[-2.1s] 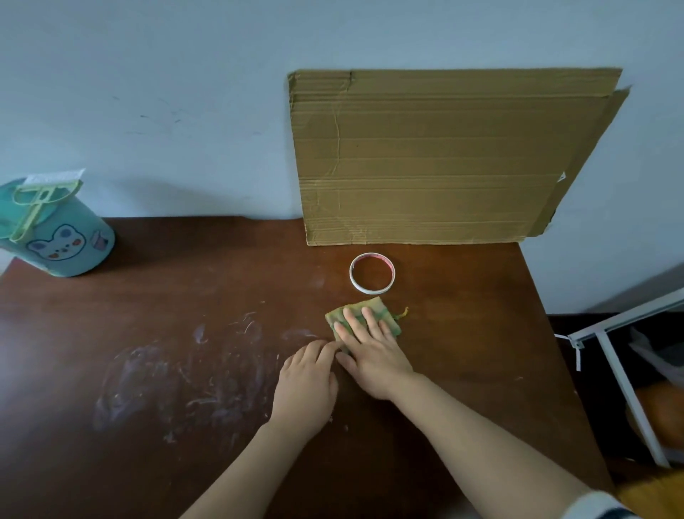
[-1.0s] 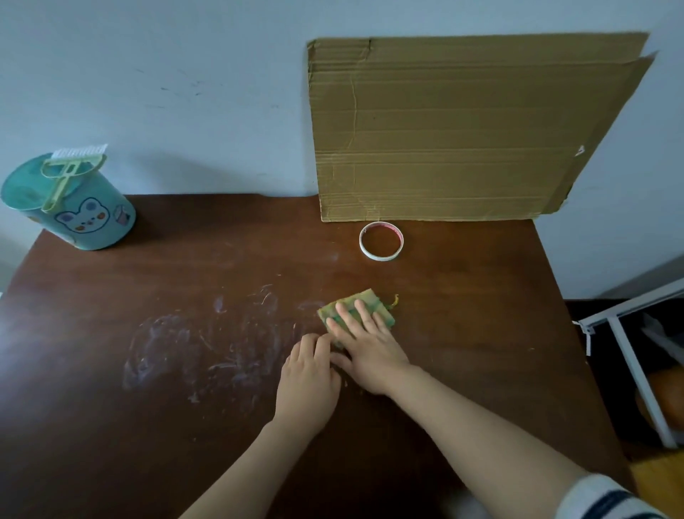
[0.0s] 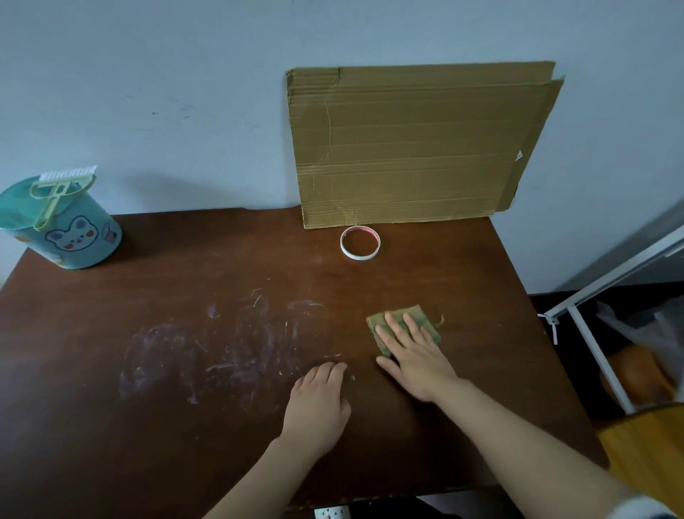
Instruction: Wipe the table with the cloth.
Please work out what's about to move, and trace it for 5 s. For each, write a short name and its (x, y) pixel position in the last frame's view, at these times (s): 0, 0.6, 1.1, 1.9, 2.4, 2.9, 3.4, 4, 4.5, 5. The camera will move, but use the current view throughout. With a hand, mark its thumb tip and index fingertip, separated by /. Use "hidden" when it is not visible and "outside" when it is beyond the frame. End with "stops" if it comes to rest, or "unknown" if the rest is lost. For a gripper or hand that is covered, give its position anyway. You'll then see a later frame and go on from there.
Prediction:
folded green and yellow cloth: (403, 329) (424, 348) (455, 360) (465, 335) (495, 335) (532, 347) (540, 367) (535, 396) (458, 401) (416, 388)
left hand: (346, 387)/(347, 352) (346, 396)/(346, 361) (365, 397)/(356, 353) (425, 404)/(416, 354) (442, 411)/(438, 360) (467, 409)/(461, 358) (471, 408)/(461, 360) (451, 439)/(444, 386) (403, 453)/(393, 395) (373, 455)/(362, 397)
right hand: (376, 355)/(378, 321) (391, 367)/(399, 333) (422, 381)/(429, 344) (435, 358)/(436, 325) (461, 352)/(464, 321) (500, 365)/(500, 331) (516, 398)/(505, 356) (505, 422)/(504, 379) (426, 440)/(425, 392) (382, 426)/(384, 379)

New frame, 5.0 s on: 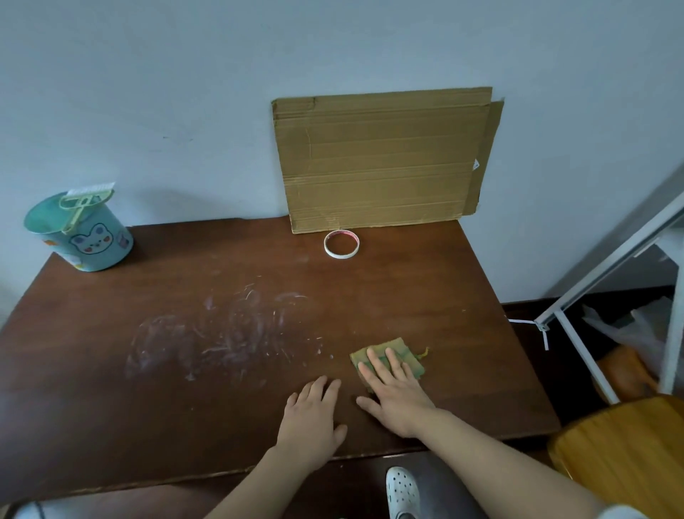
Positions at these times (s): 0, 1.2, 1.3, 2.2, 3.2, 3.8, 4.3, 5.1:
folded green and yellow cloth: (387, 363) (353, 364) (356, 388) (404, 402) (447, 407) (495, 395) (521, 369) (506, 347)
left hand: (347, 418)/(338, 371) (323, 414)/(326, 364) (321, 412)/(328, 366) (343, 433)/(346, 390) (412, 427)/(415, 387) (437, 424)/(442, 385) (453, 410)/(456, 373) (449, 393)/(447, 358)
right hand: (356, 395)/(360, 357) (325, 402)/(326, 363) (326, 437)/(322, 394) (375, 436)/(376, 396) (415, 440)/(417, 412) (462, 413)/(464, 390) (483, 376)/(491, 352) (468, 359)/(479, 334)

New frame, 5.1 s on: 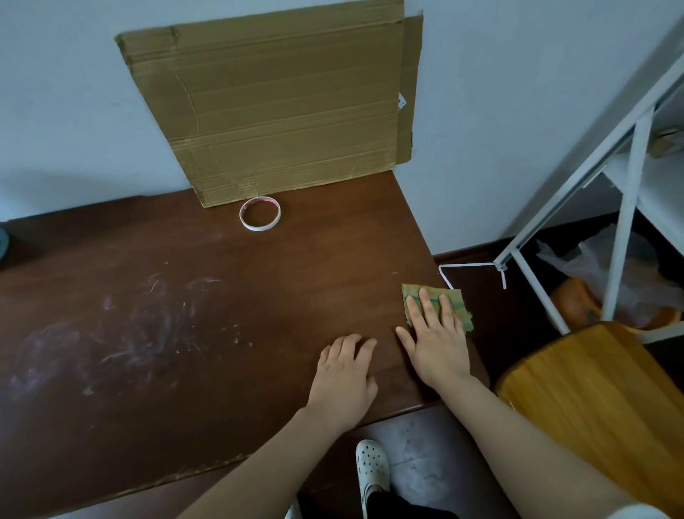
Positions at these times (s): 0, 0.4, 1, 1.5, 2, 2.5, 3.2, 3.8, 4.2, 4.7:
folded green and yellow cloth: (437, 308) (424, 370) (316, 423) (194, 432) (273, 381) (256, 381) (272, 353) (253, 340) (186, 333) (232, 283)
left hand: (373, 368)/(373, 330) (323, 407)/(330, 364) (226, 443)/(241, 398) (145, 439)/(158, 406) (154, 431)/(161, 400) (160, 416)/(165, 385) (151, 397)/(157, 364) (149, 387)/(154, 356) (147, 363)/(150, 338) (164, 331)/(163, 309)
right hand: (397, 327)/(411, 298) (371, 376)/(405, 346) (257, 438)/(297, 396) (138, 497)/(150, 438) (234, 406)/(252, 365) (225, 414)/(234, 372) (237, 376)/(253, 340) (219, 363)/(234, 327) (154, 374)/(162, 337) (193, 307)/(210, 277)

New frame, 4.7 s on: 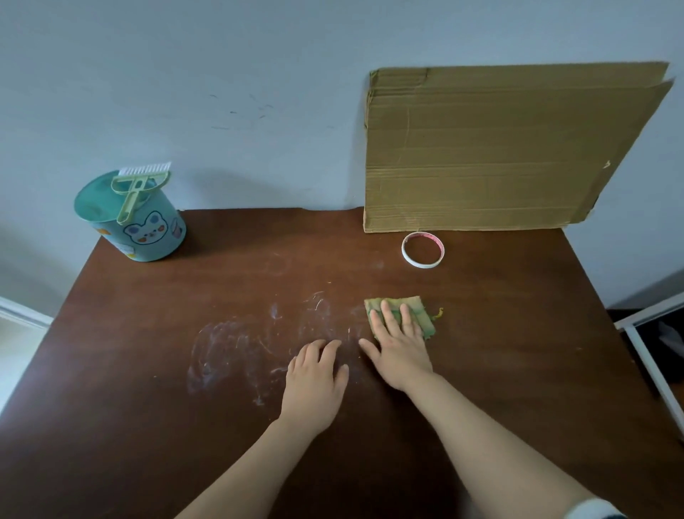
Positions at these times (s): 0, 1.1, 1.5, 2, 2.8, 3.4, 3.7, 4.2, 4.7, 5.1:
folded green and yellow cloth: (400, 319) (390, 320) (318, 328) (337, 288) (363, 273) (332, 270) (320, 221) (331, 222) (302, 239) (251, 233)
left hand: (342, 358)/(336, 333) (284, 342)/(286, 316) (281, 337)/(286, 312) (291, 319)/(291, 296) (302, 285)/(301, 270) (291, 276)/(291, 262) (275, 272)/(273, 256) (273, 272)/(272, 257) (258, 270)/(255, 252) (241, 277)/(237, 263)
right hand: (361, 336)/(372, 306) (353, 326)/(372, 302) (286, 353)/(298, 320) (304, 304)/(319, 278) (334, 287)/(344, 266) (311, 283)/(314, 267) (296, 230)/(304, 217) (304, 233)/(314, 217) (283, 257)/(285, 238) (234, 250)/(232, 235)

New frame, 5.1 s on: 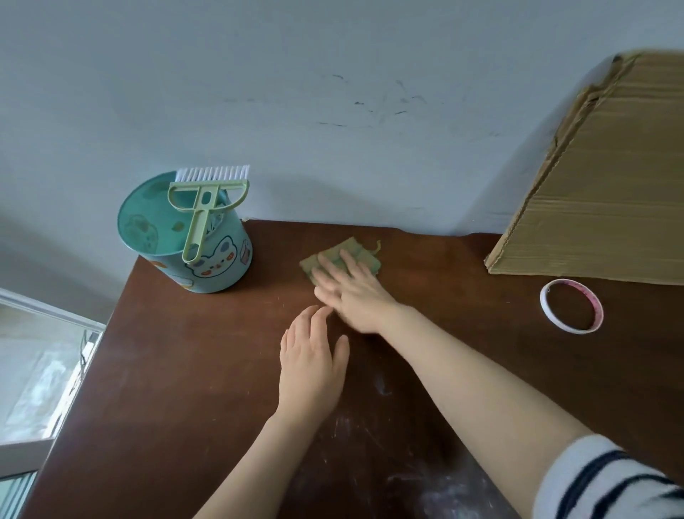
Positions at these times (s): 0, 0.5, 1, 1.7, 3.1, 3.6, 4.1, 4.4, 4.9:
folded green and yellow cloth: (340, 264) (388, 280) (429, 328) (386, 311) (440, 374) (480, 362) (526, 384) (496, 461) (481, 445)
left hand: (339, 335)/(330, 310) (346, 353)/(339, 326) (358, 388)/(349, 356) (354, 409)/(344, 374) (407, 408)/(396, 375) (431, 421)/(418, 387) (440, 452)/(433, 412) (442, 461)/(434, 420) (438, 484)/(429, 435)
right hand: (320, 289)/(313, 263) (360, 298)/(359, 271) (395, 347)/(399, 310) (350, 333)/(355, 300) (409, 416)/(401, 368) (440, 384)/(447, 342) (480, 392)/(494, 354) (457, 506)/(459, 440) (437, 490)/(439, 427)

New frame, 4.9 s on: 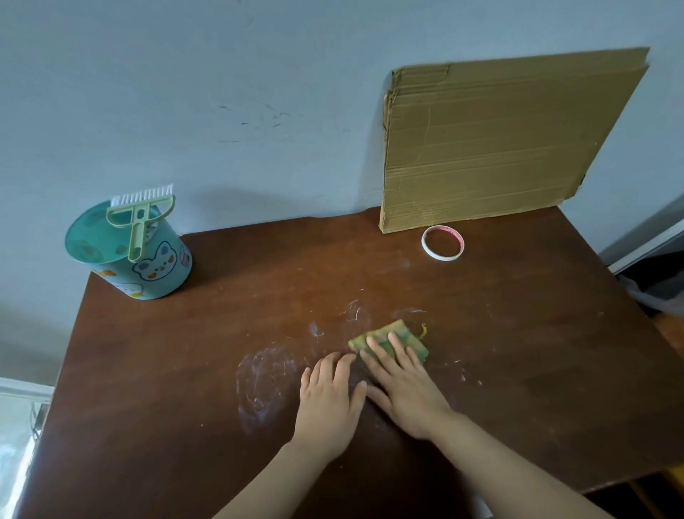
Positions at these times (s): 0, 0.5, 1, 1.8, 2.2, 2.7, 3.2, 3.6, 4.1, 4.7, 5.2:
folded green and yellow cloth: (389, 346) (360, 332) (369, 336) (341, 412) (377, 360) (430, 355) (452, 383) (438, 428) (418, 419) (386, 430) (423, 436)
left hand: (360, 377)/(352, 350) (328, 387)/(318, 359) (320, 403)/(312, 373) (311, 412)/(305, 380) (331, 426)/(320, 393) (365, 439)/(352, 403) (387, 445)/(374, 408) (400, 466)/(386, 428) (395, 485)/(376, 446) (345, 499)/(331, 457) (333, 517)/(323, 469)
right hand: (363, 384)/(360, 345) (329, 361)/(335, 325) (333, 363)/(342, 326) (318, 477)/(306, 423) (342, 394)/(347, 351) (400, 379)/(403, 341) (424, 411)/(422, 370) (421, 485)/(403, 427) (394, 474)/(383, 419) (348, 477)/(351, 420) (381, 467)/(392, 416)

